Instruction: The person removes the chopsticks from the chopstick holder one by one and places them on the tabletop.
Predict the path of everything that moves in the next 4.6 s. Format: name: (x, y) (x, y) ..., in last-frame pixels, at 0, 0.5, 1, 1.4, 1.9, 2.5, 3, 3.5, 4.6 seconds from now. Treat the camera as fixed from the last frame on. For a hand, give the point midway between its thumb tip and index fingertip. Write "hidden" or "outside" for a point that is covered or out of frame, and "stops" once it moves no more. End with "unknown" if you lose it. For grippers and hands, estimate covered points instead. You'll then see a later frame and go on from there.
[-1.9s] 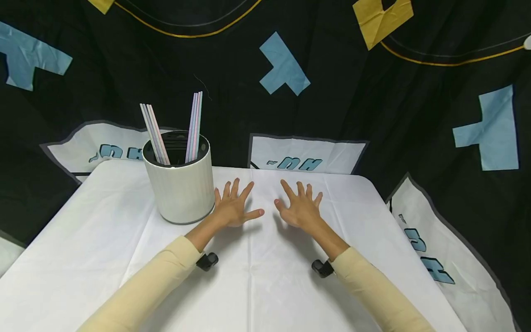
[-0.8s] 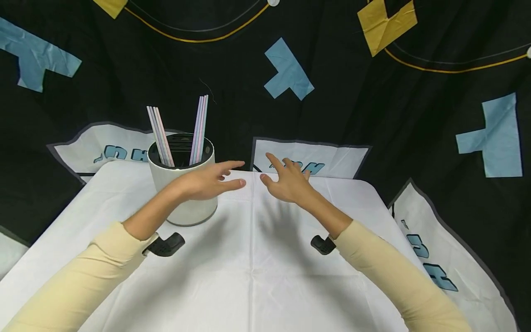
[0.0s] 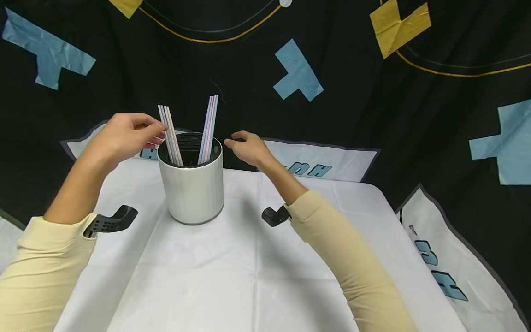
white cylindrical holder: (192, 183) (192, 183) (192, 183) (192, 182) (208, 186) (253, 194) stops
light blue straw-like chopstick: (212, 129) (212, 129) (212, 129) (212, 130) (232, 135) (282, 145) (286, 146) stops
pink straw-like chopstick: (210, 129) (210, 129) (210, 129) (210, 130) (229, 135) (280, 145) (286, 147) stops
light blue straw-like chopstick: (207, 129) (207, 129) (207, 129) (207, 130) (227, 135) (277, 145) (283, 147) stops
lavender straw-like chopstick: (205, 129) (205, 129) (205, 129) (205, 130) (224, 135) (274, 145) (280, 146) stops
pink straw-like chopstick: (174, 136) (174, 136) (174, 136) (174, 135) (194, 140) (245, 148) stops
left hand: (166, 127) (153, 136) (164, 142) (165, 143) (183, 148) (232, 157) (237, 156) stops
right hand: (230, 138) (220, 144) (217, 146) (216, 147) (234, 151) (280, 159) (285, 161) (295, 152) (286, 154)

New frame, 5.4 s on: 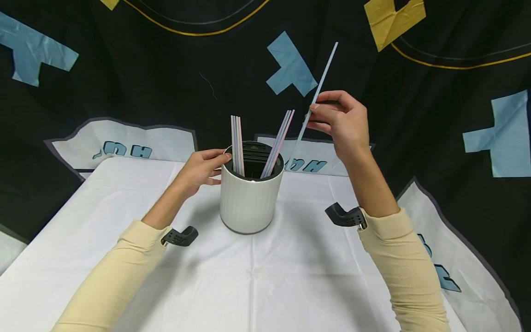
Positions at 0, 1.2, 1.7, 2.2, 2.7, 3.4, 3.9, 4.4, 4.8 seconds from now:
light blue straw-like chopstick: (313, 106) (350, 197) (354, 218) (352, 221) stops
right hand: (316, 101) (351, 186) (353, 203) (353, 209) (355, 211) (336, 175) (295, 148) (279, 151) (283, 143)

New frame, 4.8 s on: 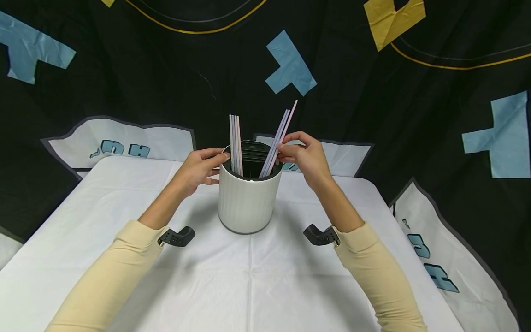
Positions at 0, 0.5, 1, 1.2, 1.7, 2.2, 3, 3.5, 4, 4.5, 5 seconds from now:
pink straw-like chopstick: (283, 137) (297, 127) (326, 133) (334, 148) (347, 185) (350, 210) (346, 221) stops
right hand: (282, 143) (303, 120) (332, 119) (338, 133) (349, 171) (350, 196) (345, 207) (347, 208) (340, 185) (306, 153) (280, 152)

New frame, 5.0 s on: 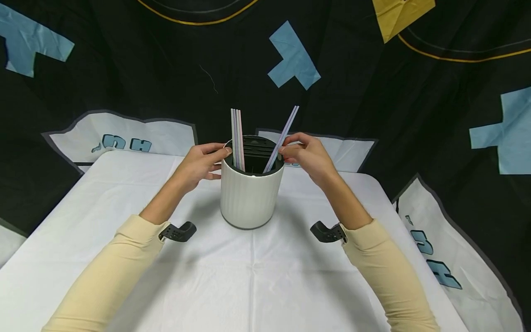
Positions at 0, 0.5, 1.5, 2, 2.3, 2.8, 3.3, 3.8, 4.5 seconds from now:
light blue straw-like chopstick: (283, 139) (283, 138) (322, 114) (340, 144) (344, 170) (345, 207) (344, 216) stops
right hand: (283, 147) (282, 146) (330, 105) (346, 131) (348, 155) (344, 191) (344, 200) (344, 195) (303, 151)

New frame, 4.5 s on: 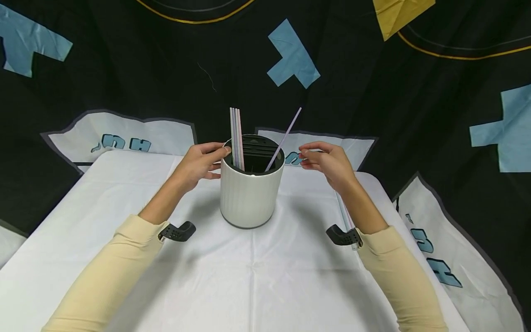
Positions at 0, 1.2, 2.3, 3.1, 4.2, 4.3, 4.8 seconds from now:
lavender straw-like chopstick: (284, 139) (286, 135) (336, 140) (341, 188) (338, 212) (337, 212) (332, 194)
right hand: (303, 150) (286, 137) (346, 124) (342, 171) (339, 198) stops

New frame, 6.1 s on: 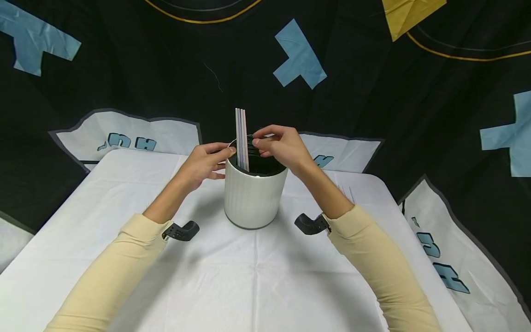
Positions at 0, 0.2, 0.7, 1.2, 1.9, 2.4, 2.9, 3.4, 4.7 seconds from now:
pink straw-like chopstick: (246, 140) (246, 140) (247, 140) (257, 134) (298, 120) (330, 134) (338, 173) (340, 198) (339, 214)
right hand: (256, 139) (250, 142) (247, 150) (257, 136) (308, 105) (341, 114) (343, 153) (342, 180) (339, 198)

